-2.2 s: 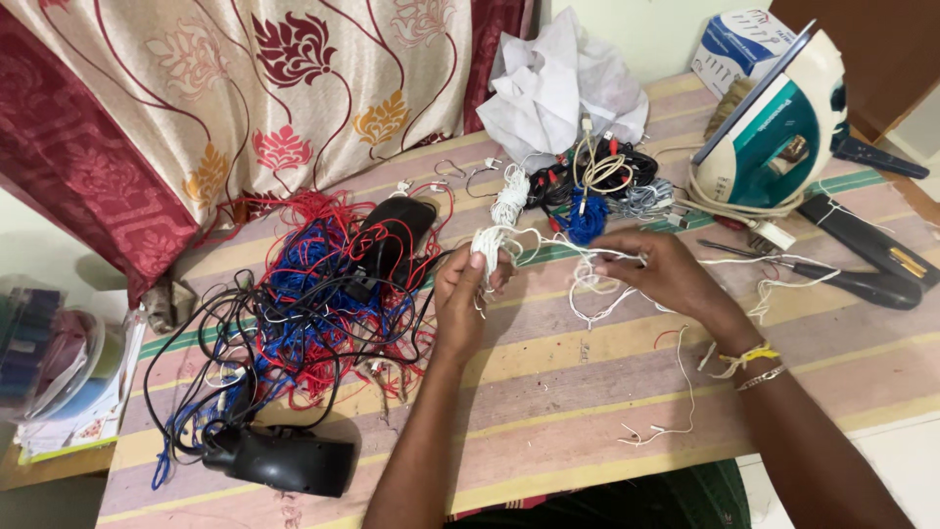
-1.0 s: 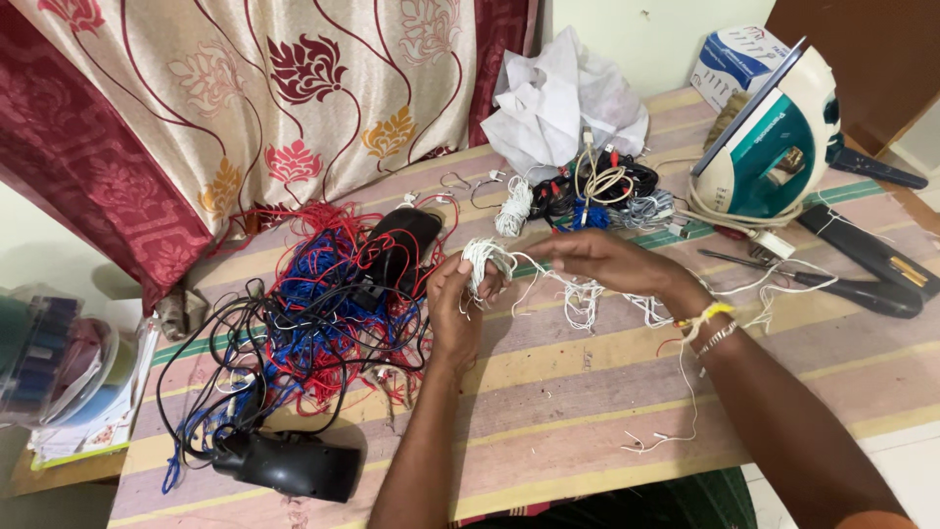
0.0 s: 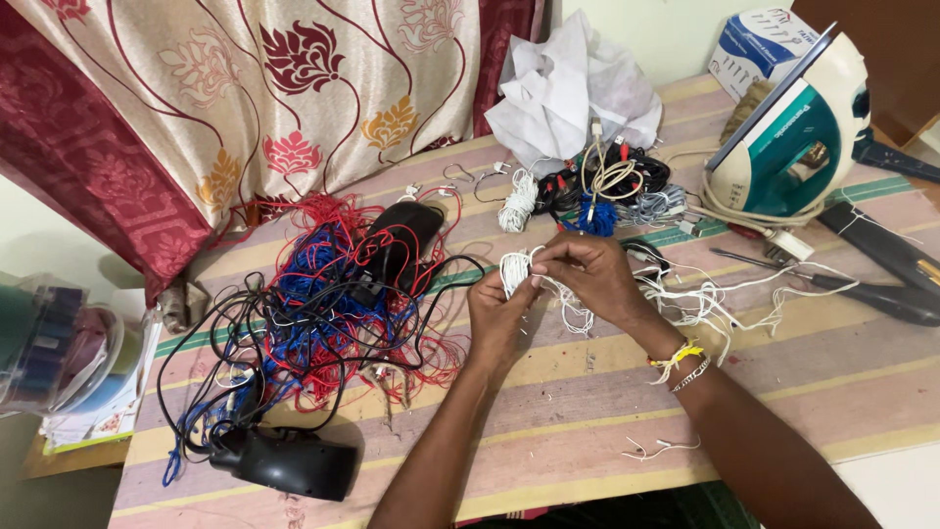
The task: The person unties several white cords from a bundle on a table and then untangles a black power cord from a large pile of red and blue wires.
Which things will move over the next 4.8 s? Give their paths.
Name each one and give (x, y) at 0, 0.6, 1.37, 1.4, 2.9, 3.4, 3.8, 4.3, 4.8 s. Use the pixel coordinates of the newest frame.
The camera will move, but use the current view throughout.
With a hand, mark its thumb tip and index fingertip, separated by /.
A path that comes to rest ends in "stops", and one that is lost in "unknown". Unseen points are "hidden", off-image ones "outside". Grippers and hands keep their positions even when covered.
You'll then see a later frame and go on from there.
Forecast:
white cord bundle: (515, 270) (515, 273) (520, 270) (519, 269) (502, 267) (464, 251) (444, 247) (310, 258) (310, 251)
left hand: (536, 277)/(537, 275) (533, 277)/(534, 274) (537, 283)/(538, 285) (536, 282)/(536, 285) (514, 270)/(521, 271) (450, 250)/(470, 260) (426, 249)/(448, 252) (263, 270)/(289, 261) (265, 254)/(304, 257)
right hand: (541, 268)/(538, 265) (543, 278)/(540, 269) (549, 272)/(551, 286) (548, 272)/(552, 287) (632, 208)/(614, 204) (641, 227)/(624, 173) (657, 289)/(650, 262) (906, 240)/(911, 238) (865, 248)/(865, 244)

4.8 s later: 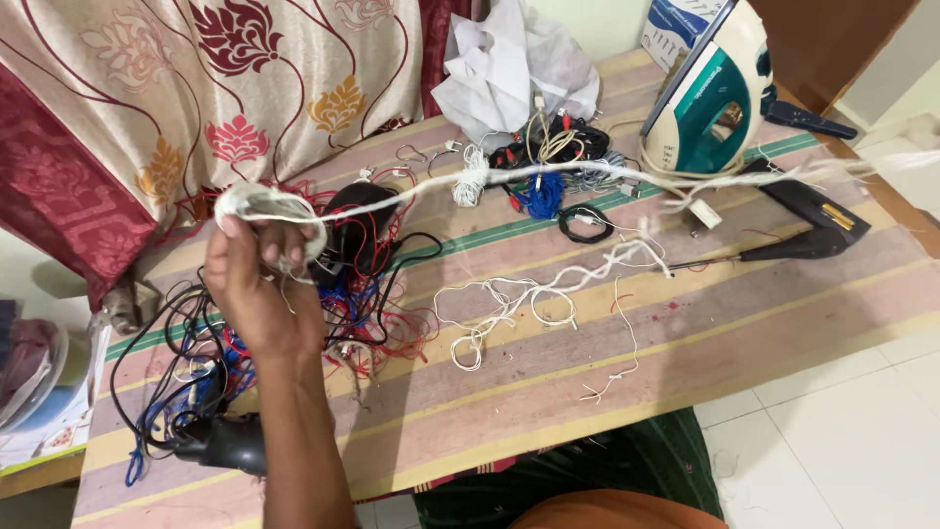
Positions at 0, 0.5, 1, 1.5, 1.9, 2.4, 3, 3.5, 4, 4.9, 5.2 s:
white cord bundle: (267, 215) (279, 106) (307, 143) (395, 250) (458, 289) (451, 297) (419, 230) (477, 275) (464, 270) (427, 243) (446, 242)
left hand: (220, 216)/(261, 218) (284, 113)/(310, 116) (303, 150)/(328, 162) (408, 251)/(419, 249) (470, 304)/(480, 298) (433, 325)/(466, 305) (435, 245)/(448, 224) (502, 298)/(508, 280) (474, 298)/(481, 271) (441, 248)/(435, 225) (470, 259)/(471, 245)
right hand: (788, 185)/(789, 182) (599, 230)/(589, 183) (448, 264)/(435, 245) (544, 255)/(530, 242) (510, 139)/(518, 136) (512, 198)/(505, 200) (498, 302)/(500, 293) (495, 283)/(503, 270) (502, 257)/(498, 262) (488, 318)/(479, 311) (503, 316)/(514, 308)

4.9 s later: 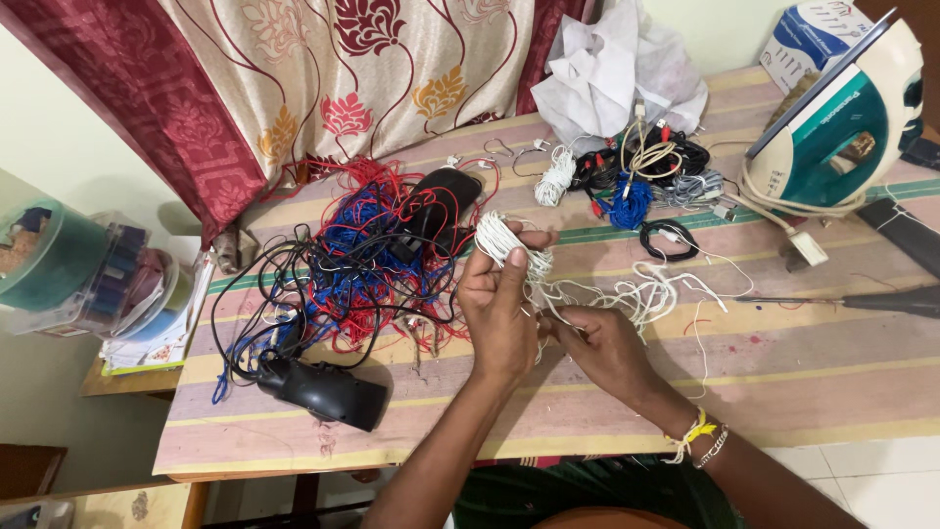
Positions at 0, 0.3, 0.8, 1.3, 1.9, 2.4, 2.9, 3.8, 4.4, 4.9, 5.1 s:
white cord bundle: (505, 244) (523, 246) (566, 292) (572, 310) (584, 309) (534, 306) (534, 304) (453, 287) (525, 311) (483, 249) (517, 261)
left hand: (523, 251)/(519, 228) (546, 266)/(549, 253) (569, 317)/(586, 295) (578, 329)/(592, 305) (585, 335)/(592, 335) (531, 322)/(535, 339) (544, 338)/(529, 341) (471, 308)/(452, 317) (533, 340)/(521, 336) (505, 269)/(513, 254) (535, 280)/(539, 283)
right hand: (551, 328)/(542, 319) (568, 329)/(580, 323) (577, 316)/(581, 308) (565, 302)/(564, 305) (587, 323)/(568, 298) (597, 318)/(582, 289) (575, 297)/(574, 299) (814, 221)/(823, 197) (630, 259)/(624, 264) (561, 356)/(581, 362) (583, 334)/(595, 329)

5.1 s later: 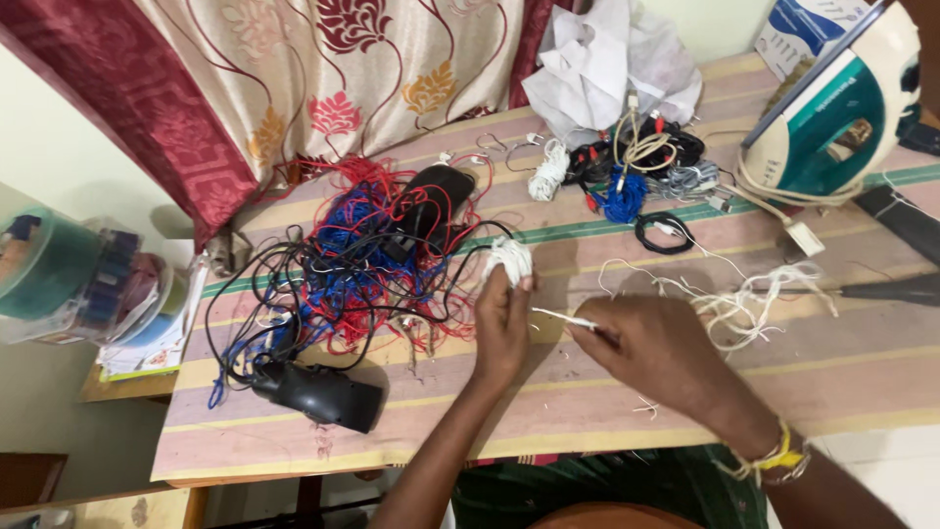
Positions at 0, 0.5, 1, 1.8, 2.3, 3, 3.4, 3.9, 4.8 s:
white cord bundle: (508, 260) (563, 304) (503, 225) (542, 272) (438, 229) (391, 228) (398, 212) (518, 235) (569, 266)
left hand: (527, 279)/(531, 282) (574, 332)/(572, 335) (521, 240)/(529, 235) (537, 283)/(555, 273) (413, 234)/(431, 231) (359, 238)/(373, 231) (367, 225)/(385, 203) (491, 238)/(517, 245) (579, 286)/(579, 286)
right hand: (576, 332)/(588, 327) (582, 263)/(585, 261) (571, 312)/(585, 312) (578, 221)/(563, 256) (595, 281)/(583, 267) (859, 198)/(840, 195) (894, 214)/(893, 214) (574, 264)/(566, 273) (595, 250)/(593, 242)

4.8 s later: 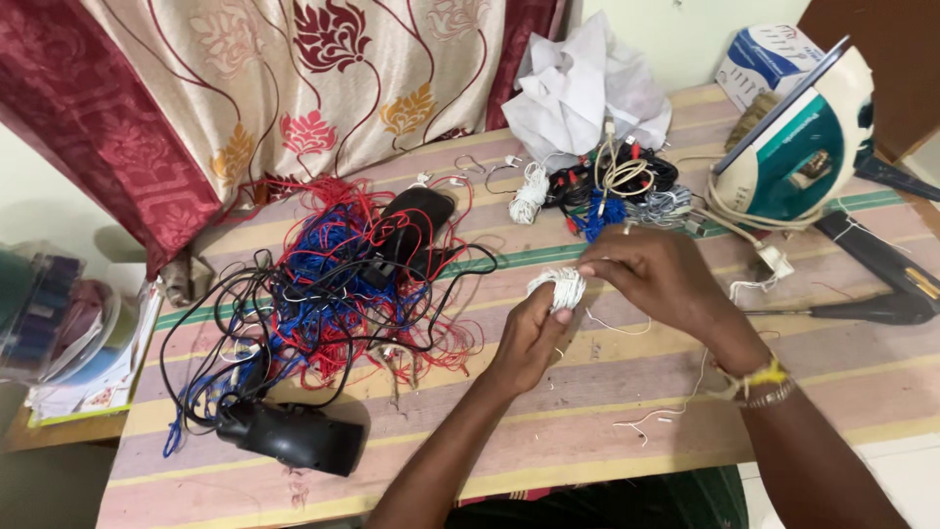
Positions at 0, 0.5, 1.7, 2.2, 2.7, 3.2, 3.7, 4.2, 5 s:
white cord bundle: (560, 288) (541, 290) (537, 300) (537, 306) (539, 317) (549, 307) (530, 291) (554, 303) (551, 294)
left hand: (569, 308)/(568, 307) (530, 286)/(541, 293) (555, 315)/(549, 300) (560, 339)/(526, 238) (564, 343)/(566, 308) (575, 337)/(564, 309) (517, 296)/(509, 288) (531, 306)/(528, 296) (523, 292)/(521, 287)
right hand: (587, 272)/(584, 264) (567, 286)/(546, 267) (556, 301)/(550, 279) (557, 308)/(547, 282) (557, 319)/(541, 293) (566, 301)/(552, 281) (573, 301)/(573, 281) (559, 277)/(554, 271) (554, 265)/(551, 263)

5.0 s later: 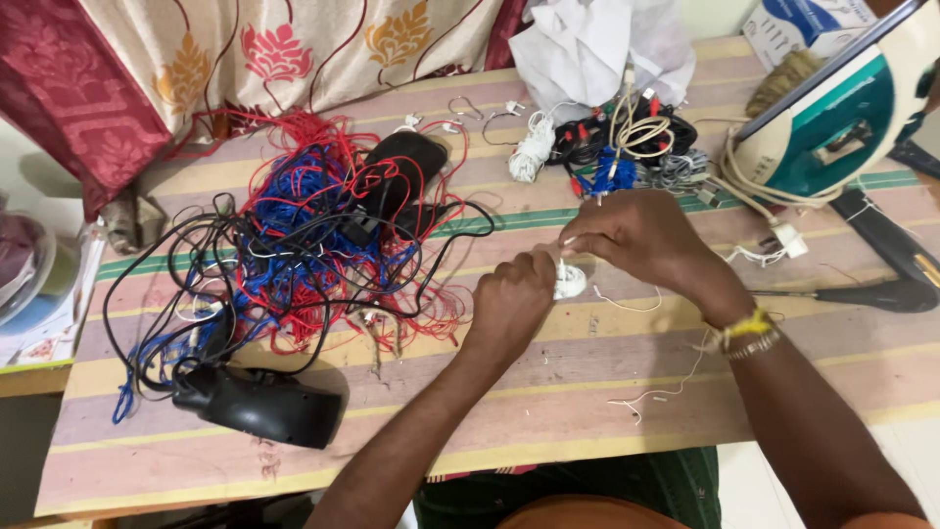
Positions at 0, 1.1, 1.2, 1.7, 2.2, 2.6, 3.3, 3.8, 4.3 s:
white cord bundle: (567, 279) (561, 266) (571, 272) (573, 272) (601, 295) (525, 231) (400, 203) (344, 194) (488, 201)
left hand: (534, 273)/(533, 268) (525, 289)/(530, 264) (535, 289)/(540, 268) (541, 291)/(541, 278) (564, 302)/(577, 275) (536, 244)/(535, 224) (414, 203)/(415, 186) (357, 195)/(359, 180) (500, 217)/(505, 190)
right hand: (575, 249)/(571, 245) (590, 320)/(601, 298) (594, 304)/(597, 286) (598, 300)/(599, 288) (593, 254)/(594, 251) (595, 319)/(592, 273) (685, 295)/(675, 299) (926, 328)/(927, 348) (744, 277)/(722, 256)

